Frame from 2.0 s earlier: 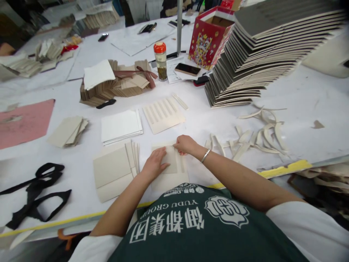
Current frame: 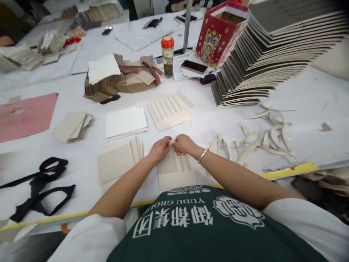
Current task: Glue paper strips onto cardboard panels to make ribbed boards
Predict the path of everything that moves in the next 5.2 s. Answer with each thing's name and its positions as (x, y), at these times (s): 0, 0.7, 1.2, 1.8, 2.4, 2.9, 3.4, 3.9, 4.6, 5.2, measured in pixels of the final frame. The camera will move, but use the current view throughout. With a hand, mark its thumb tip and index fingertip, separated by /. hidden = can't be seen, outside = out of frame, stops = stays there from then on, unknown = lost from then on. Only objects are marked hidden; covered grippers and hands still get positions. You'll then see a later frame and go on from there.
narrow beige paper strip: (174, 153) (167, 154) (177, 207) hidden hidden hidden hidden hidden hidden hidden
narrow beige paper strip: hidden hidden hidden (167, 148) (169, 149) (163, 151) (162, 165) (212, 160) hidden hidden
narrow beige paper strip: hidden hidden hidden hidden hidden hidden hidden hidden (161, 149) (149, 212)
left hand: (169, 148)/(172, 139) (169, 166)/(167, 150) (167, 169)/(166, 150) (161, 147)/(166, 140) (164, 147)/(167, 142) (165, 167)/(163, 149) (164, 173)/(163, 150) (156, 156)/(159, 149) (159, 150)/(161, 145) (150, 224)/(147, 216)
right hand: (173, 146)/(173, 149) (170, 152)/(170, 151) (181, 208)/(179, 206) (167, 147)/(169, 151) (168, 147)/(170, 151) (165, 148)/(164, 146) (167, 174)/(167, 174) (208, 140)/(207, 136) (163, 150)/(165, 153) (158, 199)/(152, 180)

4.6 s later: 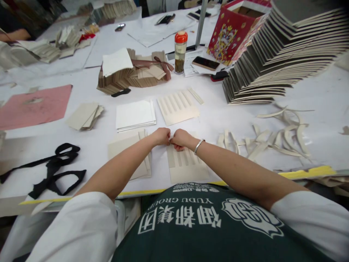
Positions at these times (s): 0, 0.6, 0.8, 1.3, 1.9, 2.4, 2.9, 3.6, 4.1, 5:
beige ribbed cardboard panel: (187, 161) (188, 161) (188, 161) (181, 157) (182, 107) stops
beige ribbed cardboard panel: (125, 155) (125, 155) (125, 155) (125, 155) (127, 160) (122, 155) (181, 161) (177, 162) stops
narrow beige paper strip: (169, 142) (156, 198) hidden hidden hidden hidden hidden hidden hidden hidden
left hand: (167, 143)/(169, 138) (157, 208)/(154, 201) (172, 169)/(164, 158) (170, 148)/(167, 143) (139, 182)/(129, 159) (129, 180)/(128, 171) (199, 178)/(195, 168) (192, 164)/(191, 149) (191, 166)/(191, 143) (183, 142)/(187, 139)
right hand: (170, 144)/(172, 146) (166, 186)/(160, 169) (204, 156)/(199, 154) (190, 145)/(189, 134) (209, 157)/(204, 150) (188, 140)/(180, 133) (224, 127)/(217, 124) (194, 142)/(191, 139) (197, 155)/(194, 153) (188, 142)/(190, 145)

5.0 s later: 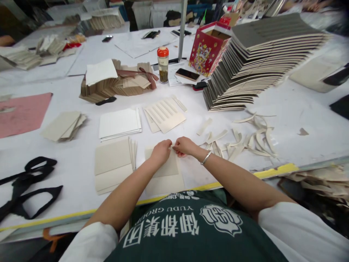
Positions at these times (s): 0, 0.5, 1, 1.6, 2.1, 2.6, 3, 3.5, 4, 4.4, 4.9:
narrow beige paper strip: (173, 154) (174, 156) (167, 151) (174, 171) hidden hidden hidden hidden hidden hidden hidden
narrow beige paper strip: hidden hidden hidden hidden hidden (170, 157) (170, 157) (163, 153) (173, 200) (197, 140) hidden
left hand: (168, 150)/(172, 146) (169, 154)/(171, 147) (171, 169)/(169, 155) (171, 173)/(174, 157) (162, 156)/(164, 147) (165, 148)/(168, 142) (165, 166)/(164, 157) (166, 169)/(164, 156) (165, 175)/(170, 159) (156, 158)/(158, 149) (159, 151)/(163, 143)
right hand: (173, 149)/(175, 152) (174, 151)/(175, 153) (168, 150)/(166, 145) (181, 190)/(178, 187) (198, 143)/(198, 139) (169, 150)/(170, 152) (172, 149)/(172, 150) (166, 153)/(163, 149) (183, 221)/(177, 218) (195, 143)/(194, 140) (165, 151)/(163, 153)

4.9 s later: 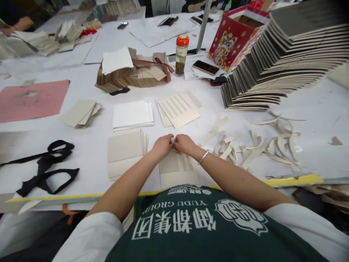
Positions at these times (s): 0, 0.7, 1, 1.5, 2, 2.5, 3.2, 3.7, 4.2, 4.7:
narrow beige paper strip: (174, 148) (171, 147) (170, 156) (187, 190) hidden hidden hidden hidden hidden hidden
narrow beige paper strip: hidden hidden hidden hidden (168, 152) (169, 148) (164, 151) (172, 195) (178, 186) (176, 184)
left hand: (170, 145)/(174, 137) (170, 166)/(169, 157) (170, 165)/(170, 152) (169, 169)/(171, 157) (163, 150)/(167, 144) (166, 147)/(169, 141) (166, 166)/(164, 154) (165, 173)/(165, 154) (166, 173)/(168, 157) (168, 167)/(172, 152)
right hand: (176, 146)/(174, 147) (173, 146)/(168, 140) (173, 157)/(169, 150) (203, 197)/(202, 191) (168, 148)/(169, 150) (170, 148)/(169, 150) (167, 152)/(164, 146) (178, 222)/(176, 215) (196, 213)/(192, 207) (192, 213)/(185, 211)

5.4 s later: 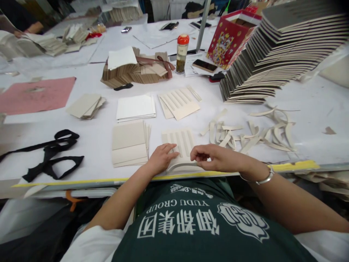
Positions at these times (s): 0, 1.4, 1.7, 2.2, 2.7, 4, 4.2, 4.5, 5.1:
narrow beige paper strip: (182, 164) (171, 147) stops
left hand: (171, 157)/(178, 155) (170, 164)/(171, 159) stops
right hand: (200, 165)/(193, 164) (173, 138)/(170, 139) (171, 137)/(167, 137) (172, 137)/(167, 137) (171, 137)/(166, 138) (174, 145)/(173, 146) stops

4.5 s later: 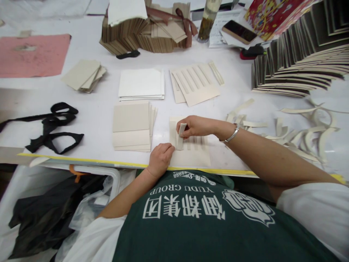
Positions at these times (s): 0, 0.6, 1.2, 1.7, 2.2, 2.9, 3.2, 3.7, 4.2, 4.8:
right hand: (185, 137)/(181, 137) (182, 135)/(179, 136) (182, 134)/(179, 134) (180, 132)/(178, 133) (188, 131)/(186, 129) (186, 149)/(182, 148) (184, 146)/(184, 148) (185, 150)/(181, 150) (185, 151)/(181, 146) (184, 144)/(181, 145)

